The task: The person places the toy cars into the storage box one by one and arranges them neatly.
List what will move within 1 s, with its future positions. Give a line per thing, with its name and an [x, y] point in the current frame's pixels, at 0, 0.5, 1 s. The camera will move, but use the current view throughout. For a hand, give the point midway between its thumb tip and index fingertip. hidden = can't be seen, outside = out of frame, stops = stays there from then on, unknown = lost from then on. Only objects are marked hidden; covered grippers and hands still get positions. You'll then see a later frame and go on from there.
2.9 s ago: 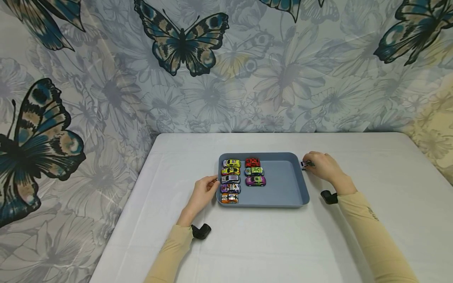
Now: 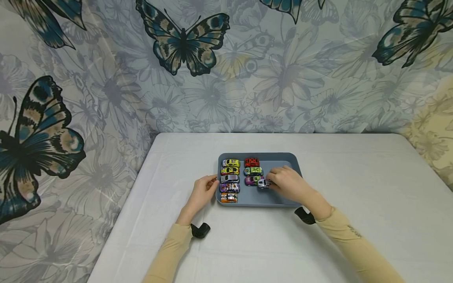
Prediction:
white toy car: [265, 184] [257, 189] [254, 190]
right hand: [275, 185] [267, 190] [263, 192]

